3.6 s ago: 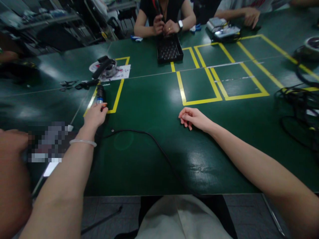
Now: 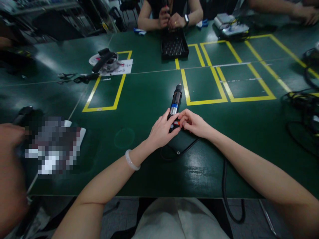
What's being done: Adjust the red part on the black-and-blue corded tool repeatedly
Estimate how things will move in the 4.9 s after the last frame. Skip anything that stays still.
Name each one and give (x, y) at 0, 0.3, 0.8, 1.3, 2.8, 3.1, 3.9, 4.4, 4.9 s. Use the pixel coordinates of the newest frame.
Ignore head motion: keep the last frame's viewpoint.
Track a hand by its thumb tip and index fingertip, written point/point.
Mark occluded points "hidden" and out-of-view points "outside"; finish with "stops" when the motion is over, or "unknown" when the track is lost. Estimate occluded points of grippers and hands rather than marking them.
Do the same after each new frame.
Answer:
black-and-blue corded electric screwdriver: (174, 108) (174, 108) (159, 107) hidden (176, 109) stops
left hand: (179, 129)/(178, 114) (180, 125)/(178, 116) (160, 124)/(161, 115) unknown
right hand: (184, 126)/(180, 121) (185, 126)/(181, 120) (187, 121)/(184, 115) (185, 120)/(183, 118) (182, 124)/(181, 120) (181, 124)/(183, 122) (184, 119)/(187, 119) (185, 124)/(185, 123) (184, 127)/(187, 122)

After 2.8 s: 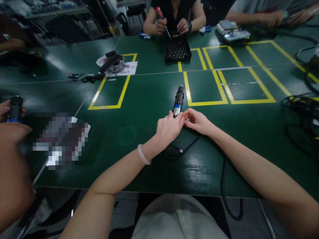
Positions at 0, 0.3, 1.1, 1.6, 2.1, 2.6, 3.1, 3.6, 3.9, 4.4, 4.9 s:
black-and-blue corded electric screwdriver: (177, 109) (178, 108) (179, 109) (179, 109) (179, 109) (179, 109) (179, 109) (179, 108) (178, 108) (147, 106) (109, 99)
left hand: (182, 119)/(180, 114) (182, 124)/(179, 110) (181, 128)/(179, 112) (181, 128)/(179, 112) (181, 128)/(179, 112) (181, 128)/(179, 112) (182, 128)/(178, 112) (188, 127)/(186, 114) (183, 123)/(182, 117) (154, 118)/(153, 114) (118, 105)/(116, 104)
right hand: (183, 123)/(182, 119) (181, 122)/(183, 121) (185, 117)/(187, 118) (185, 123)/(185, 121) (185, 125)/(187, 121) (183, 123)/(189, 122) (185, 124)/(189, 128) (189, 124)/(191, 128) (190, 122)/(188, 125) stops

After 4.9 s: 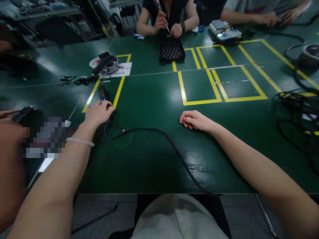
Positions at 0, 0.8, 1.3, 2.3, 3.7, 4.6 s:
black-and-blue corded electric screwdriver: (104, 101) (96, 99) (124, 106) (170, 106) stops
left hand: (113, 106)/(111, 106) (111, 106)/(105, 104) (133, 112)/(132, 110) (179, 122)/(176, 107) stops
right hand: (184, 120)/(181, 123) (183, 120)/(181, 123) (182, 118)/(180, 121) (177, 117)/(178, 118) (176, 121)/(178, 117) (177, 121)/(178, 121)

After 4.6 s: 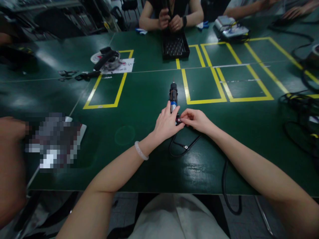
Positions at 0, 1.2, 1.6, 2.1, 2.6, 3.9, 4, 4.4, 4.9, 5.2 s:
black-and-blue corded electric screwdriver: (173, 106) (152, 104) (118, 100) (95, 97) (100, 98) (173, 108) stops
left hand: (182, 123)/(179, 107) (157, 119)/(156, 114) (124, 111)/(124, 106) (104, 106)/(103, 103) (108, 107)/(107, 105) (182, 127)/(178, 109) stops
right hand: (181, 121)/(182, 120) (186, 114)/(185, 116) (186, 114)/(185, 116) (187, 113)/(185, 116) (185, 114)/(184, 116) (180, 116)/(184, 121) (180, 115)/(186, 121) (180, 115)/(185, 120) (180, 121)/(181, 120) (179, 125)/(182, 119)

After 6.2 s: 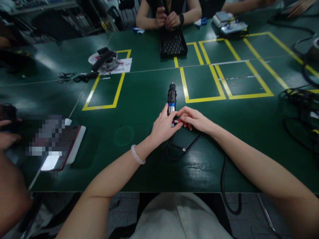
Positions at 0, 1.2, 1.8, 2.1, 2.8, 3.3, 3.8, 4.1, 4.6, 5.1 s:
black-and-blue corded electric screwdriver: (171, 107) hidden (99, 99) (111, 102) (173, 106) stops

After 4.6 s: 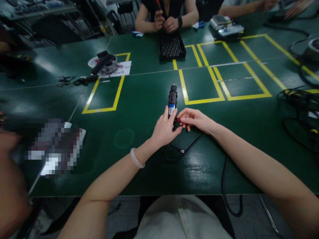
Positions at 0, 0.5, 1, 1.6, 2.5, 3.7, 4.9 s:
black-and-blue corded electric screwdriver: (171, 108) (172, 108) (172, 108) (172, 108) (146, 108) (112, 103) (174, 109)
left hand: (181, 127)/(176, 110) (180, 128)/(176, 109) (180, 128)/(176, 109) (181, 126)/(178, 114) (151, 122)/(150, 115) (122, 111)/(122, 109) (181, 127)/(179, 112)
right hand: (180, 120)/(179, 119) (179, 125)/(179, 120) (178, 126)/(179, 123) (183, 125)/(179, 119) (184, 117)/(183, 115) (182, 119)/(182, 118) (179, 117)/(185, 123)

